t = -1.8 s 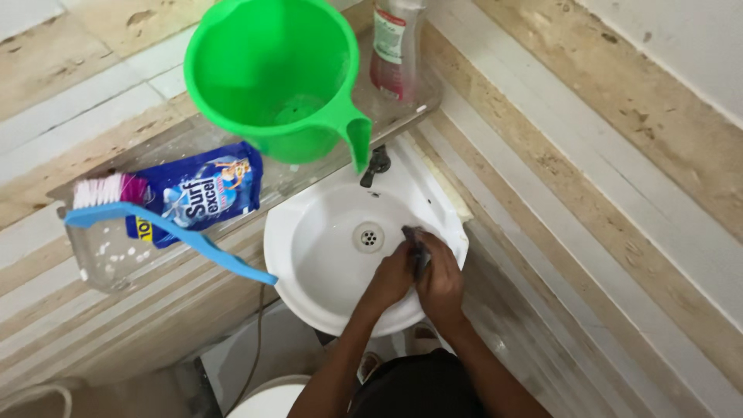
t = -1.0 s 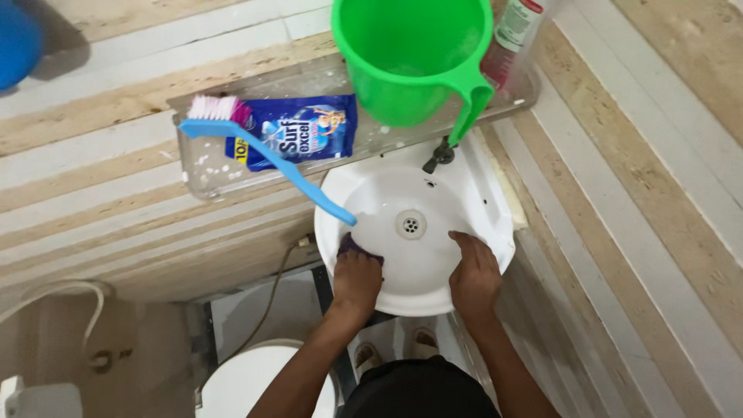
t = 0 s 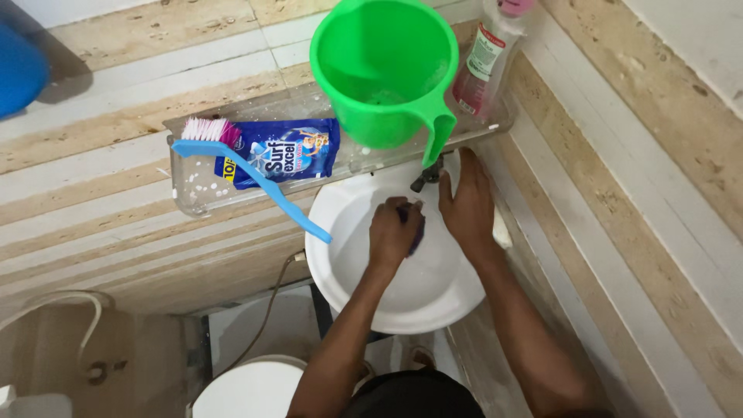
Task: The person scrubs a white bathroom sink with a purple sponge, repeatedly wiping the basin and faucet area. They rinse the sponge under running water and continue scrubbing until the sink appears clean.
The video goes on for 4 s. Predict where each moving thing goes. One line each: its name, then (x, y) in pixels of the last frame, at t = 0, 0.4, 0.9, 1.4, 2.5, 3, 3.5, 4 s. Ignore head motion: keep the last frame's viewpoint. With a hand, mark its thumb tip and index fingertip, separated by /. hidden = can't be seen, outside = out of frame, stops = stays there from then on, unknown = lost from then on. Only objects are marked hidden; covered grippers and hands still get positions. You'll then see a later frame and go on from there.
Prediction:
purple sponge: (412, 228) (415, 191) (416, 195) (402, 212) (402, 213) (400, 203) (404, 220) (408, 210)
left hand: (413, 206)/(403, 200) (420, 189)/(411, 185) (420, 190)/(412, 186) (397, 201)/(398, 201) (394, 220)/(385, 212) (412, 217)/(403, 212) (396, 208)/(396, 200) (409, 219)/(397, 209)
right hand: (443, 174)/(461, 146) (434, 160)/(443, 150) (448, 165)/(443, 155) (420, 221)/(434, 214) (406, 217)/(425, 192) (419, 208)/(418, 196) (413, 234)/(418, 216) (421, 209)/(414, 203)

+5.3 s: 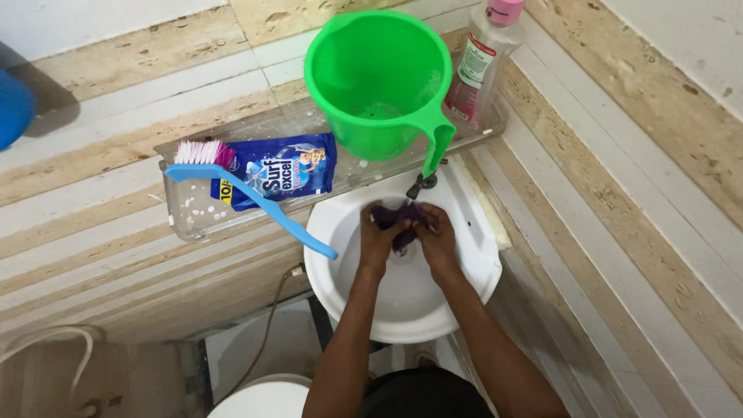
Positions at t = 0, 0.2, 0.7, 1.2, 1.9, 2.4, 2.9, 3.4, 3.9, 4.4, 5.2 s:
purple sponge: (399, 222) (407, 219) (401, 213) (392, 214) (371, 237) (398, 222) (410, 219) (409, 221) (406, 223) (395, 218) (371, 230)
left hand: (407, 221)/(389, 206) (405, 217)/(395, 210) (400, 215)/(388, 207) (389, 208)/(380, 204) (366, 232)/(366, 220) (397, 208)/(389, 200) (411, 199)/(406, 184) (415, 199)/(407, 187) (409, 198)/(408, 190) (388, 215)/(387, 199) (361, 218)/(362, 214)
right hand: (416, 225)/(419, 207) (417, 222)/(425, 204) (415, 216)/(421, 201) (420, 212)/(412, 207) (408, 203)/(399, 207) (443, 184)/(445, 173) (439, 164)/(441, 157) (428, 179)/(435, 163) (421, 168)/(441, 167) (403, 228)/(414, 218) (420, 235)/(420, 219)

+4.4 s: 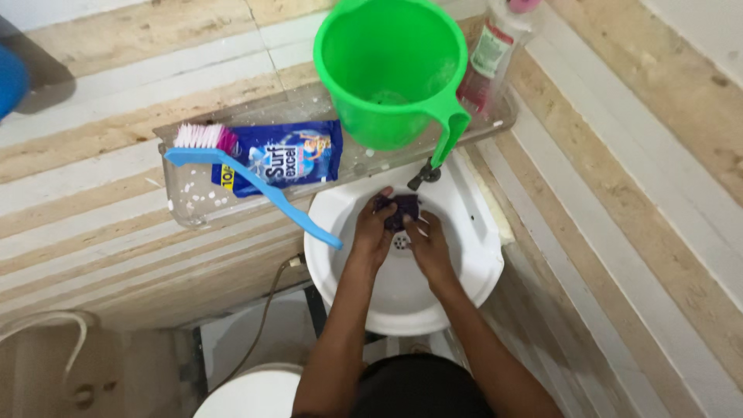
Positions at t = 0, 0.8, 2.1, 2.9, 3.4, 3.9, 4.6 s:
purple sponge: (401, 210) (377, 222) (362, 204) (402, 230) (418, 242) (456, 282) (420, 293)
left hand: (393, 207)/(392, 191) (367, 210)/(368, 205) (368, 181)/(375, 214) (407, 223)/(413, 217) (411, 243)/(404, 236) (470, 313)/(472, 282) (441, 320)/(436, 284)
right hand: (409, 220)/(419, 211) (427, 227)/(427, 211) (438, 242)/(430, 233) (437, 248)/(438, 231) (466, 239)/(458, 230) (496, 297)/(501, 282) (496, 302)/(493, 287)

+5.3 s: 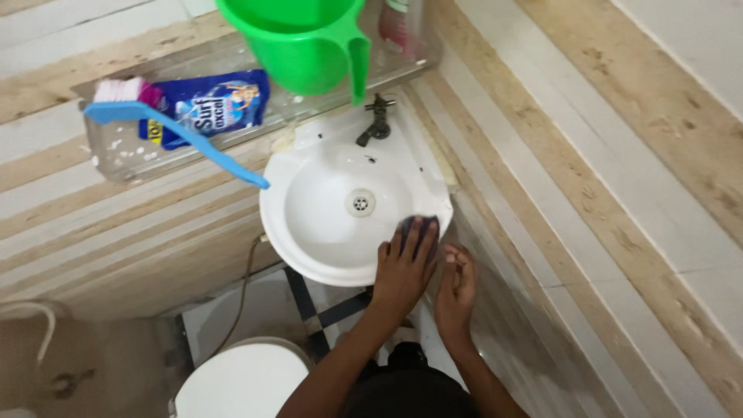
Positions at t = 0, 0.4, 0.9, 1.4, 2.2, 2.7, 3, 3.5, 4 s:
purple sponge: (419, 231) (346, 268) (284, 228) (293, 183) (285, 222) (374, 287) (422, 269) (456, 248) (432, 240)
left hand: (435, 259)/(431, 223) (382, 287)/(367, 251) (329, 247)/(301, 224) (319, 208)/(301, 173) (296, 235)/(267, 218) (370, 271)/(377, 265) (411, 255)/(419, 252) (439, 254)/(441, 248) (446, 291)/(441, 243)
right hand: (449, 259)/(445, 246) (393, 258)/(391, 247) (356, 239)/(350, 228) (353, 237)/(352, 227) (349, 236)/(352, 227) (416, 266)/(413, 257) (460, 285)/(461, 273) (463, 284)/(461, 272) (456, 275)/(455, 259)

